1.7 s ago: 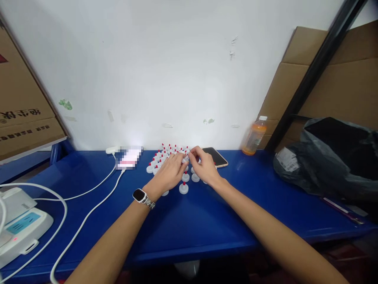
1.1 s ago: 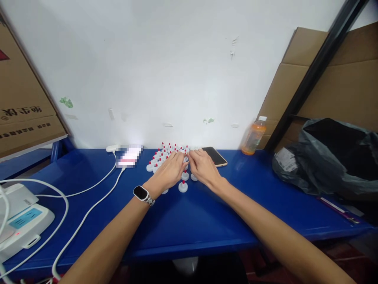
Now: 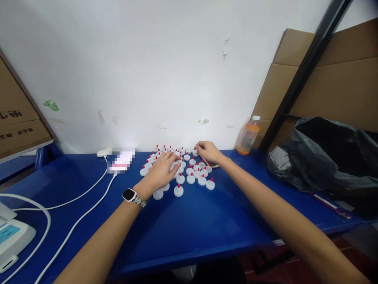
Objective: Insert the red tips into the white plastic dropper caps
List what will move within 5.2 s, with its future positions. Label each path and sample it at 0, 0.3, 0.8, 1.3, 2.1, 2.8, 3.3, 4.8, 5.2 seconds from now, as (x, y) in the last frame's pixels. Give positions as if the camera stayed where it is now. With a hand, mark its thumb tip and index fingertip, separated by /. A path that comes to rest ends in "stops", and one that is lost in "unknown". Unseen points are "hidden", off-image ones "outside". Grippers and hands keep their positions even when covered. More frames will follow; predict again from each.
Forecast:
white dropper cap: (196, 153) (196, 152) (192, 150) (184, 161) (185, 163) (189, 160) (191, 161) hidden hidden
left hand: (180, 164)/(181, 161) (189, 158)/(189, 158) (188, 160)/(189, 155) (186, 165)/(187, 160) (188, 168)/(188, 161) (193, 170)/(192, 165) (194, 167)/(192, 167) (186, 165)/(186, 164) (186, 163)/(185, 165)
right hand: (196, 148)/(194, 151) (202, 150)/(202, 150) (195, 147)/(194, 148) (192, 166)/(194, 168) (195, 171)/(197, 170) (192, 155)/(194, 157) (194, 155)/(195, 159) (197, 151)/(195, 151) (188, 147)/(189, 147)

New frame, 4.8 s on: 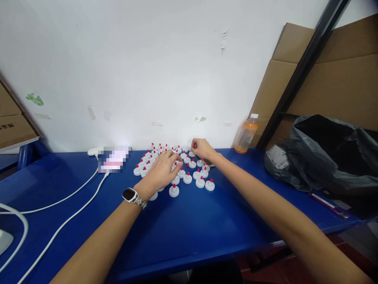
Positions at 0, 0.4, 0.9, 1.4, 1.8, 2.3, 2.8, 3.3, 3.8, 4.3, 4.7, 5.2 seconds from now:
white dropper cap: hidden (185, 148) (184, 160) (180, 163) (180, 162) (181, 164) (183, 162) (184, 161) (187, 159) (192, 160) hidden hidden
left hand: (182, 164)/(182, 164) (181, 163)/(181, 164) (189, 166)/(187, 157) (184, 167)/(183, 161) (183, 166)/(182, 161) (184, 168)/(185, 163) (186, 167)/(186, 161) (187, 166)/(188, 161) (189, 163)/(191, 157) (186, 164)/(186, 152) (181, 163)/(183, 162) (183, 164)/(185, 162)
right hand: (194, 150)/(192, 149) (185, 146)/(186, 145) (189, 153)/(189, 158) (189, 165)/(189, 165) (187, 159)/(189, 161) (190, 166)/(189, 165) (191, 156)/(193, 154) (190, 156)/(189, 156) (191, 151)/(195, 158) (193, 156)/(196, 156) (187, 160)/(186, 161) (192, 145)/(191, 146)

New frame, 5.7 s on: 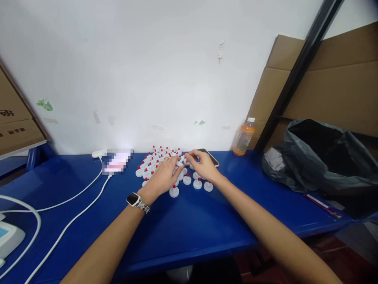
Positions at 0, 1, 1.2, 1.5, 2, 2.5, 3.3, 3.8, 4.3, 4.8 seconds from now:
left hand: (183, 166)/(182, 161) (185, 168)/(184, 161) (185, 167)/(186, 160) (185, 166)/(187, 160) (188, 167)/(187, 148) (179, 162)/(182, 158) (182, 165)/(183, 162) (184, 166)/(184, 164) (187, 172)/(186, 163) (172, 198)/(154, 163)
right hand: (187, 155)/(186, 160) (187, 154)/(190, 160) (186, 155)/(190, 163) (186, 157)/(188, 164) (191, 149)/(192, 155) (190, 160)/(189, 162) (188, 161)/(187, 161) (206, 171)/(209, 174) (201, 186)/(202, 170) (179, 188)/(182, 159)

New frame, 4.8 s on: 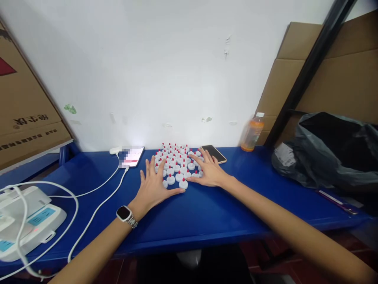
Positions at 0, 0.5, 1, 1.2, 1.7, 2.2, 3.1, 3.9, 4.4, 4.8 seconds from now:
bunch of white dropper caps with red tips: (177, 164) (174, 157) (174, 158) (175, 158) (176, 156) stops
white dropper cap: hidden hidden hidden hidden (182, 169) (186, 167) (187, 169) (192, 171) (191, 173) (190, 174)
small red tip: hidden hidden hidden hidden hidden hidden hidden (188, 165) (213, 177) (213, 177)
left hand: (182, 189)/(164, 158) (184, 173)/(170, 152) (181, 170)/(171, 154) (181, 169)/(171, 153) (178, 166)/(180, 164) (185, 170)/(183, 171) (184, 165)/(184, 173) (188, 164)/(187, 177) (190, 168)/(187, 176) (186, 165)/(182, 176)
right hand: (188, 181)/(190, 155) (180, 164)/(182, 150) (190, 159)/(188, 152) (190, 155)/(188, 150) (182, 169)/(185, 165) (187, 172)/(183, 170) (186, 165)/(189, 174) (189, 163)/(192, 172) (187, 163)/(193, 173) (187, 167)/(191, 176)

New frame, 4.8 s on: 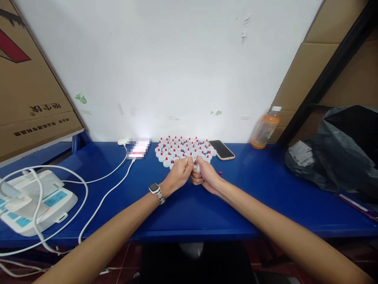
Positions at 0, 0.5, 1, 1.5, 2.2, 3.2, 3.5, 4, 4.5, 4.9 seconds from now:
left hand: (193, 158)/(188, 170) (183, 151)/(181, 163) (191, 172)/(192, 169) (181, 162)/(179, 161) (190, 162)/(187, 169) (177, 161)/(178, 160) (174, 164)/(173, 165) (185, 158)/(182, 164) (178, 149)/(175, 161) (184, 161)/(185, 161)
right hand: (193, 161)/(198, 170) (203, 149)/(203, 159) (195, 157)/(197, 158) (192, 165)/(192, 161) (190, 163)/(191, 170) (188, 160)/(187, 161) (186, 163)/(186, 162) (184, 161)/(183, 164) (192, 157)/(192, 161) (188, 160)/(188, 157)

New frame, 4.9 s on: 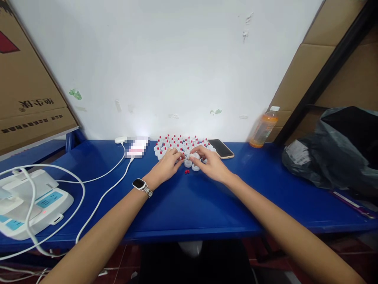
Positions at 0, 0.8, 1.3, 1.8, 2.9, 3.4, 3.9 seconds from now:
white dropper cap: (194, 157) (182, 179) stops
left hand: (185, 160)/(186, 160) (177, 156)/(176, 155) (187, 155)/(184, 160) (171, 142)/(169, 156) (173, 157)/(173, 159) stops
right hand: (190, 159)/(189, 156) (182, 176)/(179, 170) (188, 161)/(186, 156) (193, 156)/(190, 157) (183, 145)/(182, 148) stops

